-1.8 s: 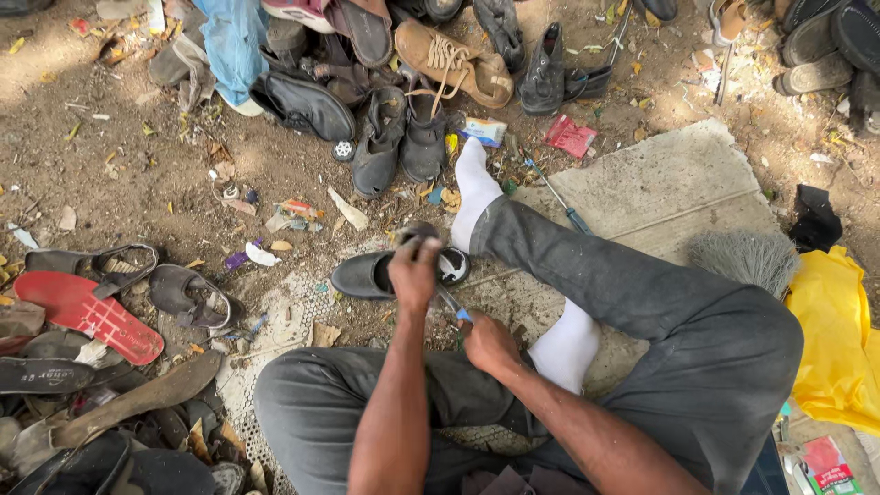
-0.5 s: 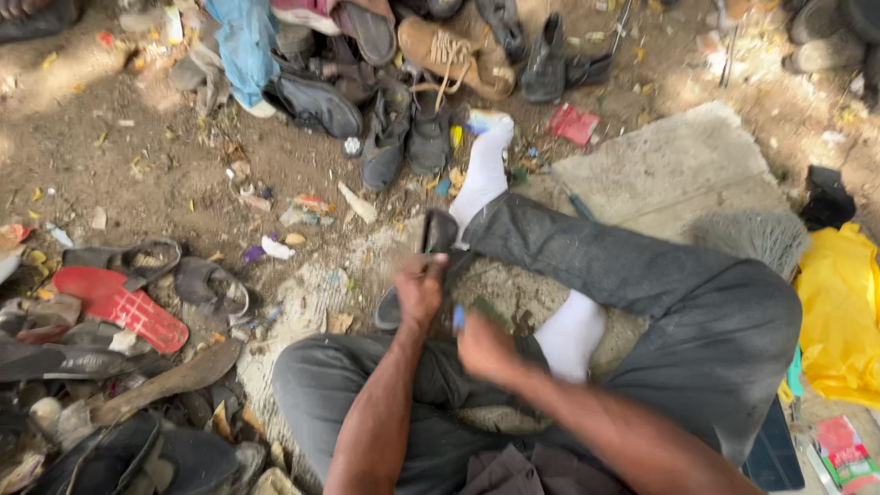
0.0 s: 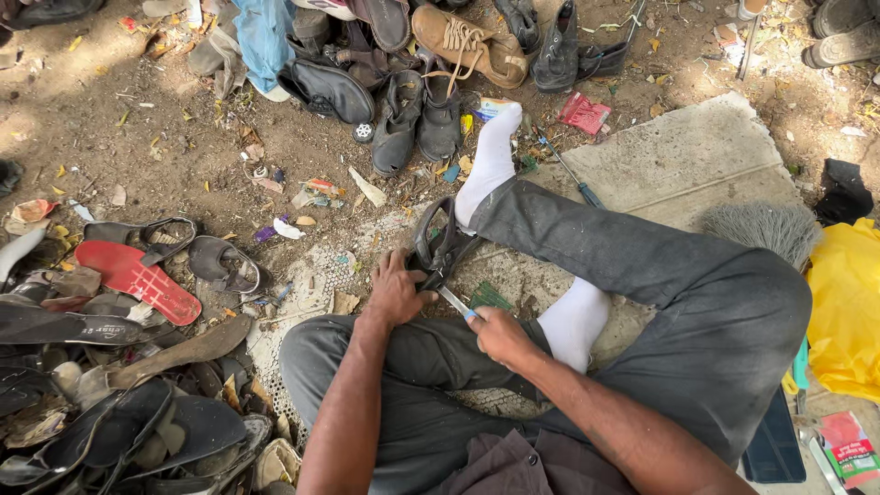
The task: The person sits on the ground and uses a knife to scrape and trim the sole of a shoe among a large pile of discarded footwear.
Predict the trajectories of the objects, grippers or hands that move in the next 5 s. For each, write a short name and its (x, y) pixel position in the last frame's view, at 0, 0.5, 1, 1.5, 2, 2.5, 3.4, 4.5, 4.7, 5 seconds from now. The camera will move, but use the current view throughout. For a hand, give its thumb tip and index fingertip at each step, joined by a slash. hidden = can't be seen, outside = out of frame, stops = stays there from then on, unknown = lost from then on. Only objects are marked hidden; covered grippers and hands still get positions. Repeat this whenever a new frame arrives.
knife with blue handle: (461, 308) (496, 273) (490, 317) (479, 332) (480, 299) (444, 238) (440, 276) (478, 276) (489, 266) (503, 252)
black strap shoe (upper): (439, 245) (447, 227) (458, 243) (466, 242) (421, 229) (425, 228) (408, 254) (415, 241) (409, 239) (418, 257)
left hand: (434, 288)/(424, 274) (478, 264)/(465, 259) (469, 256)/(468, 258) (449, 248)/(452, 241) (447, 243)/(428, 244) (426, 264)/(425, 264) (414, 290)/(411, 292) (446, 274)/(429, 257) (453, 271)/(437, 265) (416, 282)/(413, 276)
right hand: (469, 315)/(470, 329) (498, 279)/(502, 282) (493, 324)/(494, 327) (480, 349)/(486, 349) (488, 327)/(489, 316) (467, 261)/(458, 247) (462, 291)/(457, 290) (493, 291)/(489, 272) (500, 286)/(498, 265) (507, 273)/(508, 258)

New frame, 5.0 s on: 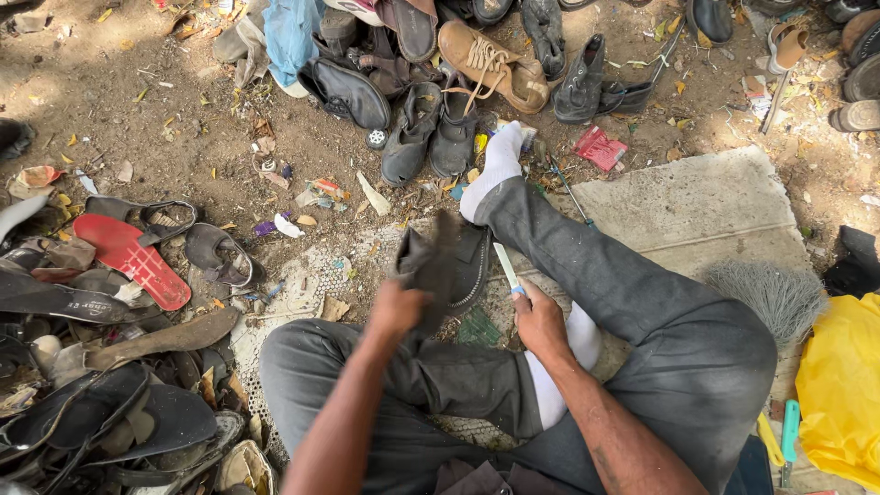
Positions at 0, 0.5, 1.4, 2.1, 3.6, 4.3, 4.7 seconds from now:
knife with blue handle: (510, 275) (502, 276) (590, 96) (553, 49) (514, 255) (559, 77) (540, 116)
tan lace-up shoe: (494, 66) (494, 66) (494, 66) (507, 53) outside stops
small black ankle boot (upper): (579, 83) (579, 83) (579, 83) (579, 83) (579, 83) (579, 83) (545, 93)
left hand: (420, 293)/(417, 287) (220, 315)/(208, 300) (425, 252)/(417, 242) (417, 237)/(415, 239) (414, 274)/(408, 282) (444, 257)/(419, 223) (445, 262)/(420, 250)
right hand: (511, 296)/(515, 281) (476, 299)/(490, 293) (577, 113)/(581, 115) (535, 88)/(539, 84) (502, 274)/(499, 274) (560, 103)/(578, 80) (544, 124)/(540, 111)

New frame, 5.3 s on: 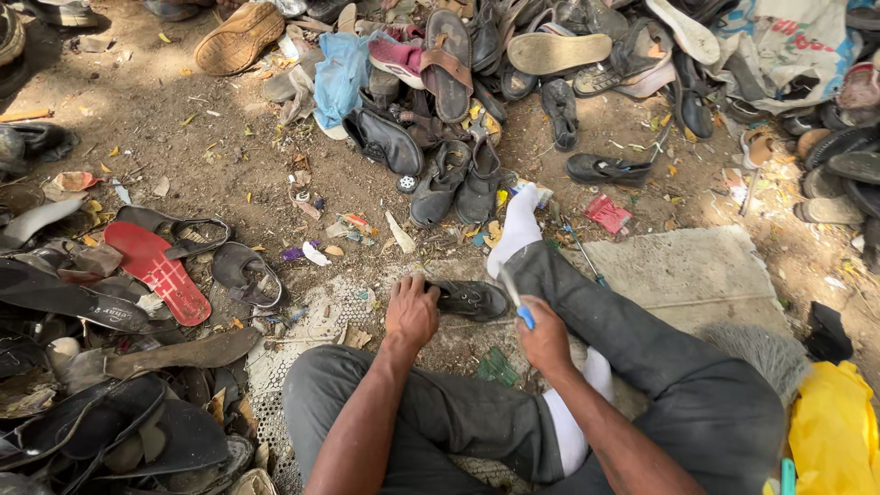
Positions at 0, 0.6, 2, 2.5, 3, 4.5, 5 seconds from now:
knife with blue handle: (517, 301) (538, 378) (494, 352) (480, 350) (503, 354) (514, 329) (520, 345)
small black ankle boot (upper): (465, 298) (482, 295) (485, 298) (489, 301) (510, 312) (449, 333) (448, 328)
left hand: (435, 306)/(437, 293) (472, 315)/(466, 307) (471, 310)/(467, 313) (481, 318)/(476, 322) (506, 318)/(505, 318) (509, 322)/(507, 315) (507, 314)/(504, 308)
right hand: (517, 322)/(518, 306) (546, 407)/(536, 399) (497, 363)/(498, 356) (483, 363)/(478, 369) (497, 379)/(495, 379) (516, 333)/(519, 332) (524, 355)/(524, 351)

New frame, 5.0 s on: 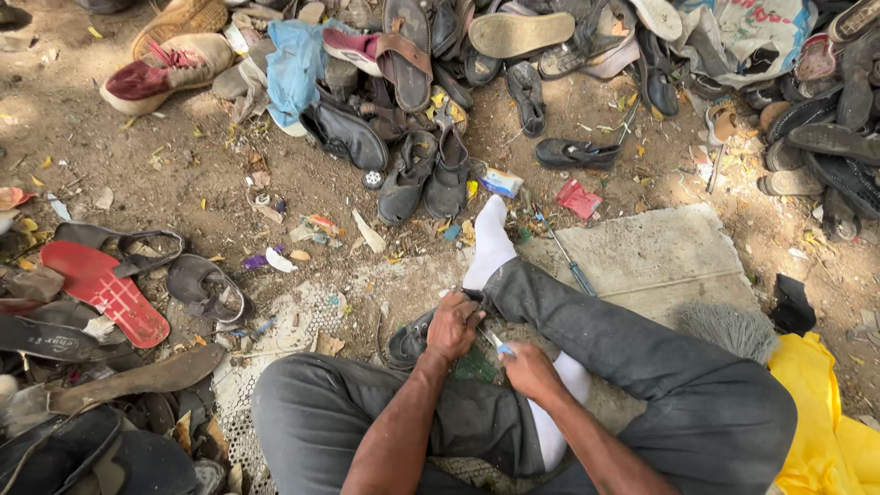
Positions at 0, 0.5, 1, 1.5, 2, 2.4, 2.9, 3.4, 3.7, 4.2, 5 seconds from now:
knife with blue handle: (498, 344) (478, 346) (473, 344) (472, 387) (483, 335) (482, 369) (470, 375) (466, 383) (461, 315) (471, 338) (504, 353)
small black ankle boot (upper): (421, 334) (434, 327) (443, 322) (446, 326) (448, 307) (452, 309) (452, 310) (425, 297) (409, 296) (402, 302) (420, 332)
left hand: (482, 314)/(478, 307) (471, 304)/(465, 299) (453, 294)/(447, 301) (454, 328)/(448, 304) (459, 306)/(457, 305) (452, 297)/(457, 298) (442, 293)/(448, 298) (447, 299)/(439, 295) (432, 314)/(413, 310) (429, 319)/(411, 315) (436, 339)/(414, 329)
right hand: (502, 354)/(502, 350) (478, 353)/(480, 354) (480, 357)/(479, 355) (483, 396)/(483, 395) (481, 344)/(485, 344) (479, 382)/(484, 386) (467, 389)/(470, 395) (460, 390)/(467, 386) (465, 328)/(461, 307) (481, 356)/(464, 331) (465, 362)/(466, 360)

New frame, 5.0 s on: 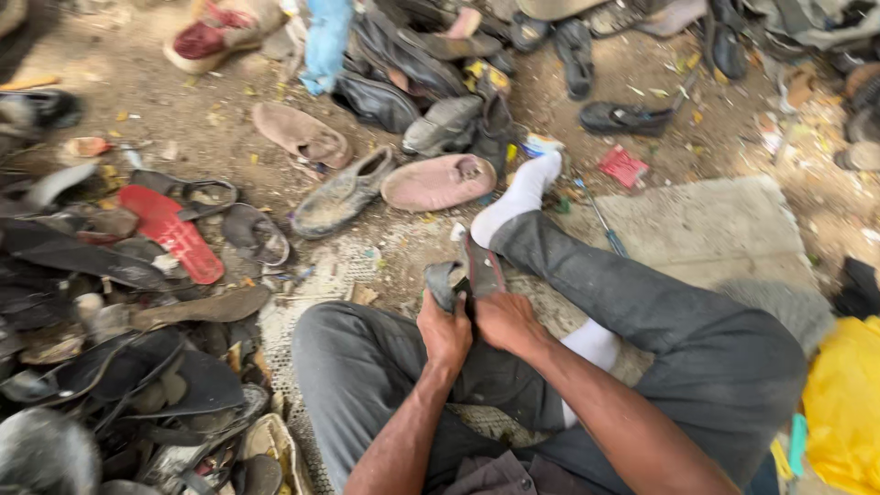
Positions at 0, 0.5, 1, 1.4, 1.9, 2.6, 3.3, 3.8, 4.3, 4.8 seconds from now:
knife with blue handle: (526, 312) (548, 323) (543, 295) (530, 295) (526, 300) (536, 293) (533, 288) (870, 197) (823, 179) (860, 135)
small black ankle boot (upper): (444, 285) (167, 402) hidden hidden hidden hidden hidden hidden hidden hidden
dark sole with reddish rim: (484, 271) (484, 271) (484, 271) (494, 278) (501, 289) (484, 280) (493, 282) (776, 201) hidden hidden
flat dark sole piece: hidden hidden hidden hidden hidden hidden (767, 152) (767, 152) (790, 145) (768, 128)
left hand: (460, 292)/(439, 282) (218, 359)/(203, 352) (470, 285)/(451, 286) (479, 290)/(462, 270) (487, 248)/(472, 237) (427, 242)/(423, 245) (416, 257)/(411, 251) (462, 281)/(442, 268) (482, 297)/(452, 251) (482, 303)/(452, 255)
right hand: (488, 318)/(488, 317) (551, 342)/(554, 319) (526, 316)/(535, 327) (531, 316)/(540, 316) (527, 320)/(537, 318) (533, 308)/(539, 309) (512, 304)/(524, 303) (791, 229)/(792, 237) (808, 171)/(799, 179) (809, 155)/(809, 169)

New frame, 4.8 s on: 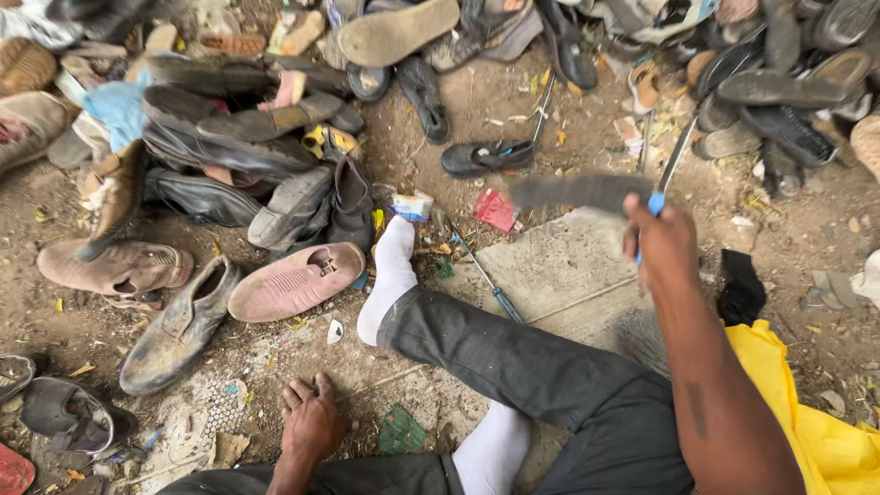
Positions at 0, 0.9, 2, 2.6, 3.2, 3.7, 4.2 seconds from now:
knife with blue handle: (665, 182) (643, 424) outside outside (398, 447) (339, 423) (324, 415)
pink knit slip-on shoe: (296, 282) (303, 288) (361, 360) (349, 353) (354, 346) (357, 359) (354, 361)
left hand: (358, 422)/(314, 371) (337, 296)/(330, 296) (331, 439)/(330, 436) (341, 425)/(338, 426) (338, 400)/(332, 402) (334, 430)/(335, 428) (327, 435)/(328, 434)
right hand: (629, 205)/(633, 219) (576, 417)/(573, 409) outside outside (413, 477)/(417, 453) (359, 441)/(360, 425) (355, 450)/(352, 429)

